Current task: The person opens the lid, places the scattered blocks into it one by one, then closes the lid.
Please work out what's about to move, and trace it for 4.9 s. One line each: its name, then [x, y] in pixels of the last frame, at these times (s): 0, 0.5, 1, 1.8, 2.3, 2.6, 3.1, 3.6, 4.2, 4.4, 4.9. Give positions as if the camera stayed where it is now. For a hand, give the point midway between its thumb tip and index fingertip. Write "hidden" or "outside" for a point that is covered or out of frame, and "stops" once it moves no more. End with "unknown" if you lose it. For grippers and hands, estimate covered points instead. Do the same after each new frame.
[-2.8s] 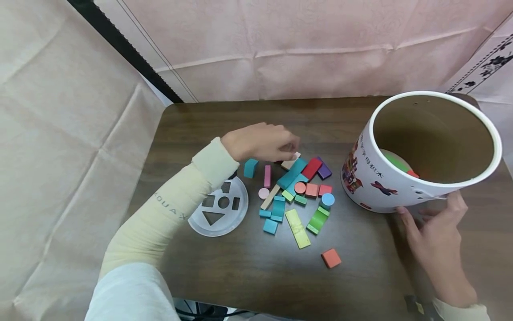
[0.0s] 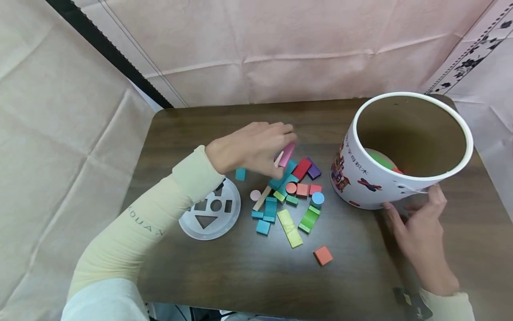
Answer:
pink flat rectangular block: [287, 155] [326, 140] [365, 130] [389, 138] hidden hidden hidden hidden hidden hidden hidden
left hand: [287, 159] [327, 141] [366, 133] [386, 143] [383, 161] [373, 163] [372, 165] [391, 161] [355, 127] [328, 126] [284, 148]
right hand: [404, 194] [404, 195] [408, 200] [413, 204] stops

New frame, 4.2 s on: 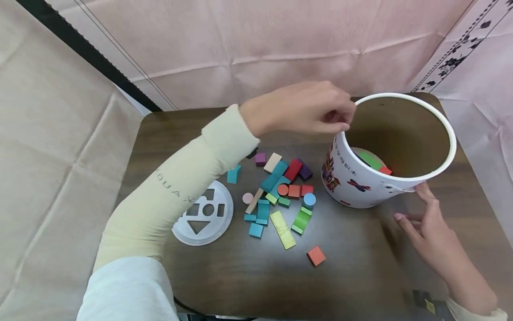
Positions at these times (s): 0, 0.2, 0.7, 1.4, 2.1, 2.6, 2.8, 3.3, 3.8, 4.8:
left hand: [342, 129] [315, 129] [274, 149] [275, 164] [273, 166] [271, 165] [270, 164] [266, 163] [266, 166] [273, 155]

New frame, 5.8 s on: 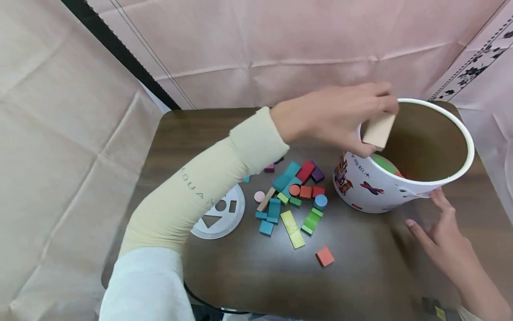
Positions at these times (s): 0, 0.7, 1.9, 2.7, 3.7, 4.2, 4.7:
plain wooden rectangular block: [378, 130] [410, 146] hidden hidden hidden hidden hidden
left hand: [381, 135] [409, 151] [375, 167] [412, 137] [403, 133] [394, 127] [272, 134]
right hand: [419, 206] [423, 209] [425, 206] [439, 192] [453, 111] [451, 120] [455, 122]

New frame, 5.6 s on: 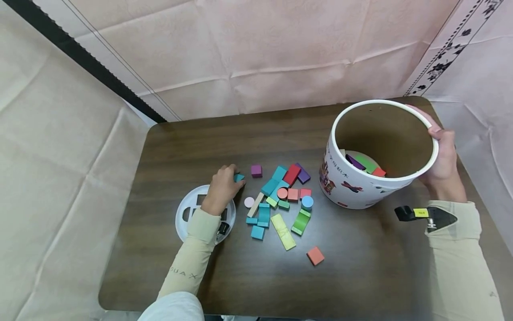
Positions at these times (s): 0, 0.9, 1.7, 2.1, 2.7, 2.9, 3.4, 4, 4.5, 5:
teal curved block: [239, 177] [246, 163] [299, 138] [348, 130] hidden hidden hidden hidden hidden hidden
left hand: [240, 178] [248, 161] [309, 137] [351, 136] [365, 151] [364, 157] [361, 165] [382, 154] [364, 136] [278, 160]

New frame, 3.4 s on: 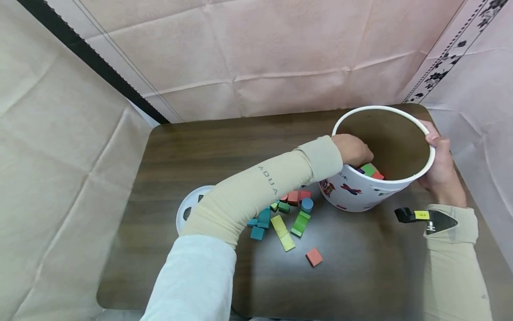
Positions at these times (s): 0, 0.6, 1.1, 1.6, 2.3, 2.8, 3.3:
teal wooden block: [270, 189] [270, 189] [270, 189] [270, 189] [270, 186] [269, 184] [266, 174]
left hand: [359, 168] [380, 158] [362, 140] [279, 161] [266, 184] [269, 183] [264, 178]

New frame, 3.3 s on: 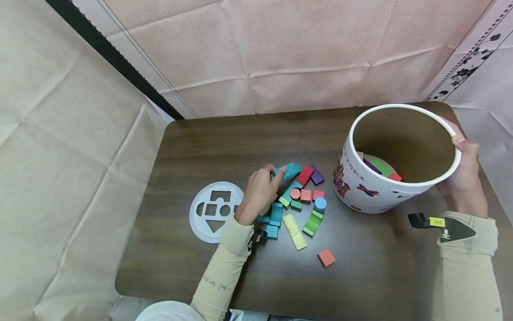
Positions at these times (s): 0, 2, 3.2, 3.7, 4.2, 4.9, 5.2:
left hand: [279, 176] [380, 164] [403, 142] [368, 144] [327, 143] [274, 170] [273, 173]

